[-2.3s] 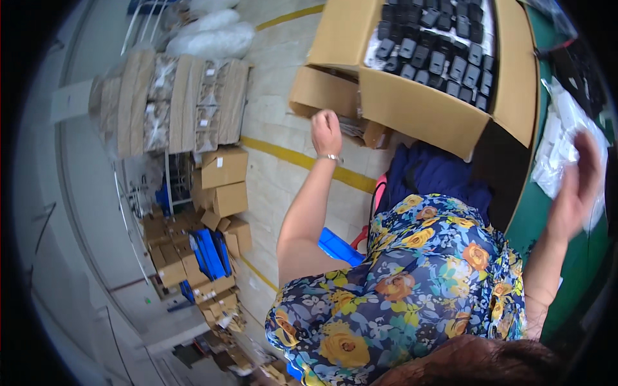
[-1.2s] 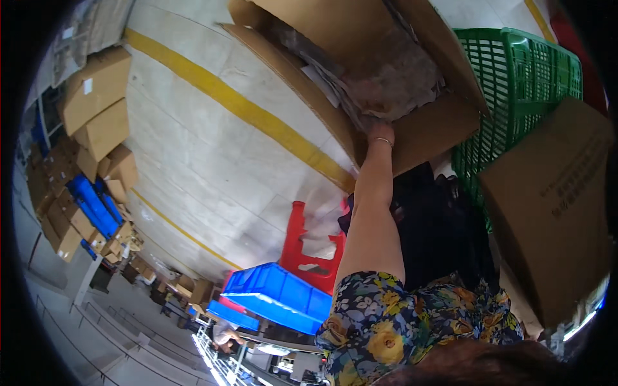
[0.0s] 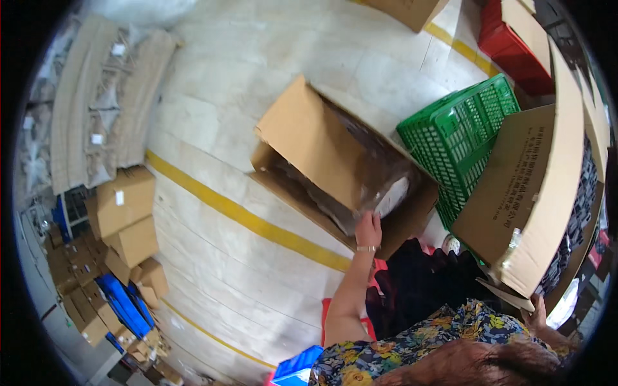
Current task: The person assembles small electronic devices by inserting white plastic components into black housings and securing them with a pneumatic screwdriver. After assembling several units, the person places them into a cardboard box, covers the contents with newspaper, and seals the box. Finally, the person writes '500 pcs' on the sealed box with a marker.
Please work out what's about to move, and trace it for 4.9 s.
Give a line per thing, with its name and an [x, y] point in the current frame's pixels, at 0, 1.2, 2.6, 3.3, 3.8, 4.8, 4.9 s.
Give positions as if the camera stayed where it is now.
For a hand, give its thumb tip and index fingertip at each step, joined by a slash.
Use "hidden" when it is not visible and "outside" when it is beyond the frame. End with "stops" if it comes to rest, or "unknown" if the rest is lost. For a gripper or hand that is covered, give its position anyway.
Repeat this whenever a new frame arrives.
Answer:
newspaper sheet: [372, 193] [602, 199] [548, 191] [556, 205] stops
left hand: [376, 213]/[372, 213] [598, 261]/[600, 251] unknown
right hand: [523, 313]/[529, 301] [541, 295]/[556, 247] [575, 207]/[587, 201] [521, 279]/[537, 260] [487, 301]/[486, 292] [502, 327]/[494, 326] [503, 327]/[495, 327]

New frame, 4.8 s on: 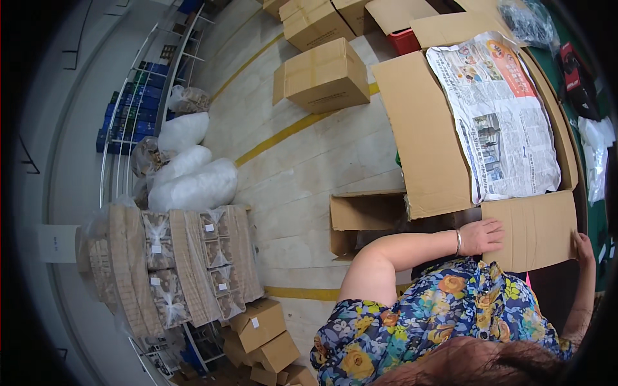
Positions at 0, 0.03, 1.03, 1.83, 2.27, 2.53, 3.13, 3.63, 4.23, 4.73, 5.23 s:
large cardboard box: [488, 135] [488, 134] [495, 134] [507, 97] [498, 97] [500, 98] [490, 116] [514, 114] [513, 118] [514, 126] [515, 128]
left hand: [487, 250]/[499, 244] [487, 249]/[499, 244] [493, 287]/[509, 281] [443, 52]/[422, 48] [398, 27]/[400, 46] [391, 26]/[409, 35] [411, 91]/[389, 79] [510, 162]/[505, 134] [489, 173]/[488, 145] [477, 175]/[476, 146] [479, 170]/[481, 142]
right hand: [575, 231]/[571, 237] [575, 230]/[571, 236] [540, 265]/[531, 265] [510, 174]/[513, 152] [509, 174]/[511, 153] [510, 174]/[513, 153] [486, 95]/[489, 77] [497, 89]/[494, 78] [567, 183]/[557, 179] [554, 187]/[544, 182] [555, 194]/[547, 186]

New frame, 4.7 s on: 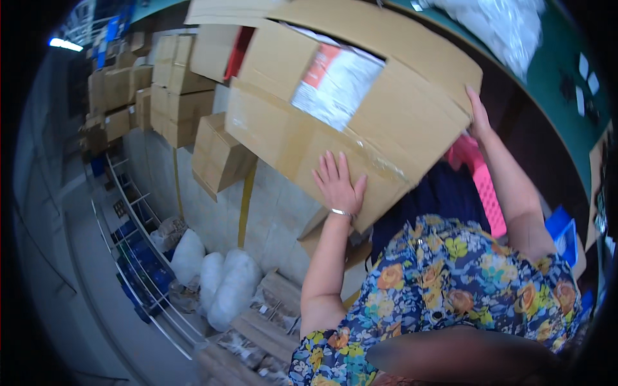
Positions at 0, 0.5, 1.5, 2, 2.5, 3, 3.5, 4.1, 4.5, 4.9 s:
large cardboard box: [352, 106] [356, 110] [356, 116] [325, 144] [313, 144] [318, 118] [323, 116] [285, 177] [280, 182] [280, 182]
black marker: hidden hidden hidden hidden hidden outside outside [362, 147] [343, 155] [340, 158]
black marker cap: hidden hidden hidden hidden hidden hidden hidden [362, 177] [336, 176] [339, 183]
right hand: [467, 88]/[453, 87] [475, 97]/[460, 90] [454, 150]/[443, 140] [426, 199]/[420, 171] [432, 182]/[427, 162] outside outside [349, 151]/[358, 161] [330, 160]/[339, 166] [329, 168]/[337, 171]

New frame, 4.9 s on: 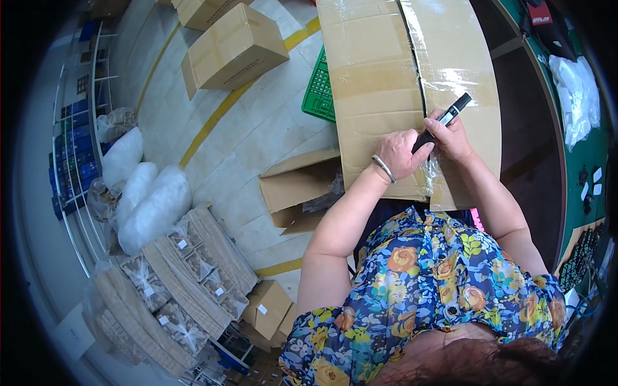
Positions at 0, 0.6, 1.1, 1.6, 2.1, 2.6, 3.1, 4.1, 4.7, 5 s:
black marker: [444, 120] [455, 106] [440, 90] [397, 77] [395, 74] [396, 79] [403, 77] [421, 78] [426, 77] [429, 76]
black marker cap: [422, 142] [401, 143] [436, 158] [453, 157] [457, 157] [457, 158] [458, 157] [457, 152] stops
left hand: [431, 146]/[413, 145] [408, 145]/[406, 144] [440, 166]/[436, 150] [453, 162]/[450, 138] [459, 161]/[455, 138] [459, 162]/[456, 138] [458, 164]/[455, 141] [458, 164]/[454, 145] stops
right hand: [426, 121]/[430, 129] [442, 99]/[446, 111] [422, 88]/[421, 84] [379, 78]/[381, 71] [379, 77]/[381, 70] [379, 82]/[382, 74] [387, 78]/[391, 74] [404, 78]/[408, 75] [410, 75]/[414, 71] [410, 76]/[414, 73]

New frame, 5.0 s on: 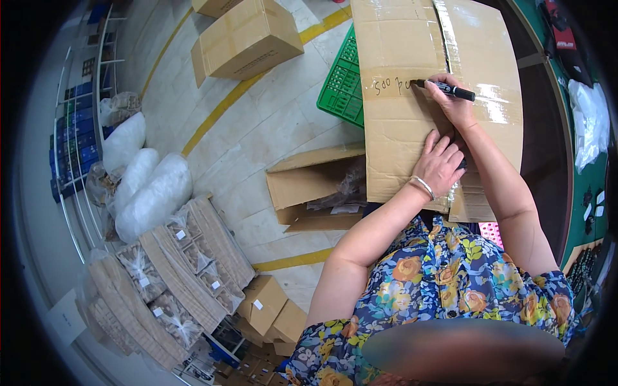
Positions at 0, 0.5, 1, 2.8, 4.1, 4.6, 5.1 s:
black marker: [444, 89] [488, 92] [493, 94] [491, 107] [500, 114] stops
black marker cap: [462, 163] [458, 163] [457, 163] [452, 164] stops
right hand: [426, 87]/[430, 84] [476, 81]/[475, 80] [484, 83]/[482, 84] [478, 97]/[480, 99] [489, 105]/[491, 106] stops

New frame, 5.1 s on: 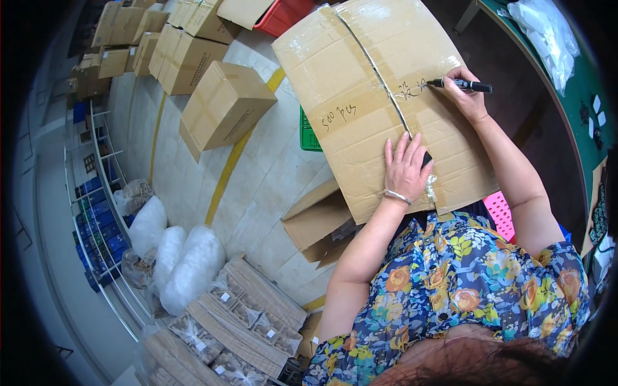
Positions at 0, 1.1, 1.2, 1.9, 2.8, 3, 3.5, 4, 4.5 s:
black marker: [460, 85] [469, 79] [467, 81] [473, 80] [483, 87] [481, 79] [477, 108] [454, 142] [466, 169]
black marker cap: [426, 158] [422, 160] [422, 160] hidden [420, 159] [419, 159] [417, 159] [405, 160] [437, 187]
right hand: [444, 80]/[448, 82] [457, 73]/[458, 75] [454, 74]/[455, 75] [458, 73]/[459, 75] [469, 79]/[471, 84] [466, 71]/[467, 75] [465, 101]/[466, 105] [435, 143]/[438, 143] [447, 173]/[452, 174]

